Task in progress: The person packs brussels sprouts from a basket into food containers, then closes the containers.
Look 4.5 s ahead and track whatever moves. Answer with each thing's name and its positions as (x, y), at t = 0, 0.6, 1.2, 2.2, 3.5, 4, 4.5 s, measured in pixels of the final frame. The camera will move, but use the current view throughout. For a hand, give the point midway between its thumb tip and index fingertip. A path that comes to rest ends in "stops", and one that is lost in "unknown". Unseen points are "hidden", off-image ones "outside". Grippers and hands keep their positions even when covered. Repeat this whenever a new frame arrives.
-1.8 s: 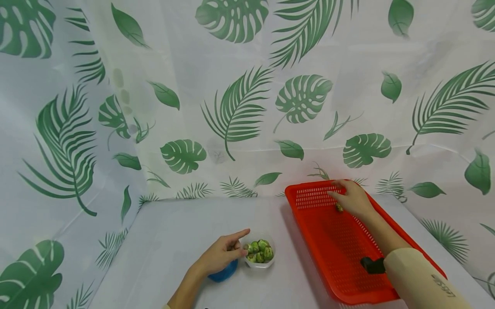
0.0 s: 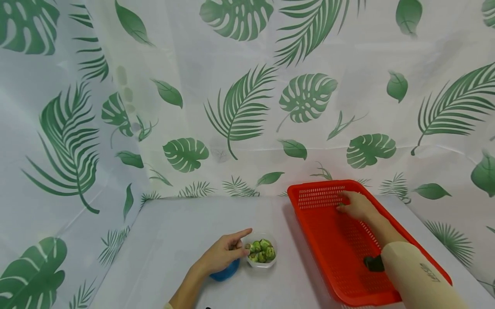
green brussels sprout: (343, 207) (343, 206) (342, 207) (339, 214) (337, 216) (337, 209) (335, 198)
right hand: (345, 201) (345, 204) (345, 207) (343, 214) (342, 215) (339, 208) (338, 197)

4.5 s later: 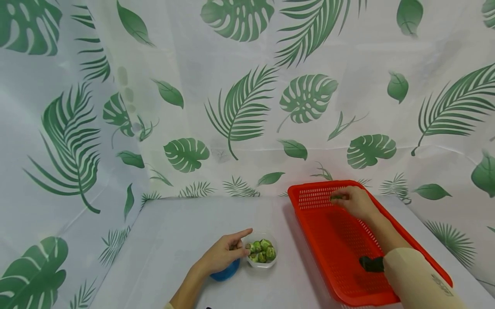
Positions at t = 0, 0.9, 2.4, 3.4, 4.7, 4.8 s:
green brussels sprout: (336, 198) (322, 184) (287, 195) (277, 208) (270, 225) (269, 226)
right hand: (338, 198) (324, 185) (291, 199) (281, 211) (273, 226) (272, 227)

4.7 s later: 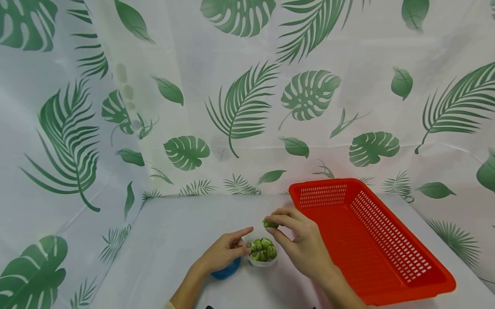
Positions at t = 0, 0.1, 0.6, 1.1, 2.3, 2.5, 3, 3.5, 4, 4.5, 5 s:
green brussels sprout: (271, 224) (270, 225) (267, 229) (263, 231) (263, 233) (262, 234) (262, 236) (261, 240) (263, 243) stops
right hand: (274, 225) (273, 226) (270, 230) (267, 231) (268, 234) (268, 235) (268, 236) (267, 240) (266, 244) (265, 245) (265, 248)

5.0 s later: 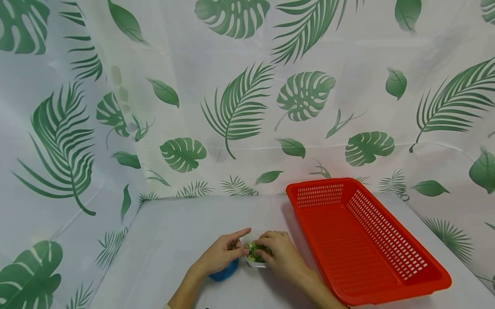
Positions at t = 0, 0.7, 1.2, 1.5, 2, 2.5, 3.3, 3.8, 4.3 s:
blue plastic lid: (223, 266) (223, 266) (223, 266) (223, 266) (223, 266) (218, 262) (215, 261) stops
left hand: (258, 238) (259, 238) (248, 227) (236, 222) (221, 229) (220, 246) (218, 258) stops
right hand: (263, 248) (264, 246) (257, 235) (244, 233) (223, 253) (221, 260) (226, 259) stops

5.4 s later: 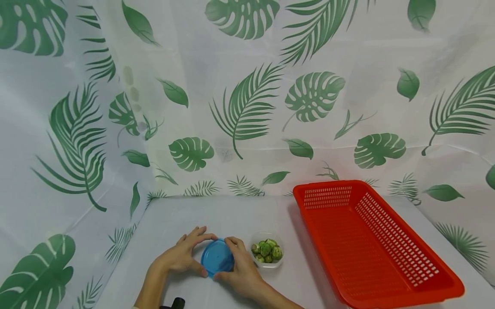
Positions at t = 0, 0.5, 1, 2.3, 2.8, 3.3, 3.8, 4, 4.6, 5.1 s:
blue plastic lid: (218, 258) (217, 251) (227, 227) (233, 216) (235, 217) (242, 219) (255, 229) (261, 233) (266, 239) (268, 243)
left hand: (222, 255) (220, 247) (229, 225) (239, 218) (237, 216) (243, 219) (256, 230) (262, 233) (267, 240) (269, 244)
right hand: (227, 254) (226, 246) (243, 226) (256, 220) (257, 221) (262, 222) (274, 231) (280, 234) (284, 240) (283, 242)

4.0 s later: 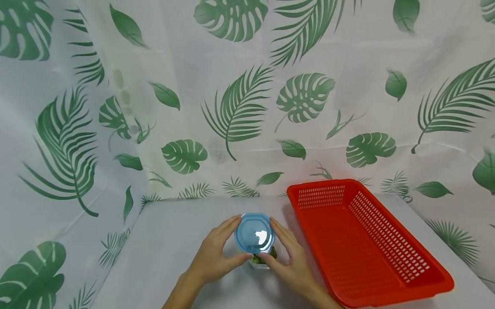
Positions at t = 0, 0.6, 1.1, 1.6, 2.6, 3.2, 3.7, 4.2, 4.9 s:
blue plastic lid: (254, 234) (260, 240) (262, 244) stops
left hand: (256, 234) (261, 241) (263, 245) (264, 247) stops
right hand: (273, 235) (277, 240) (277, 243) stops

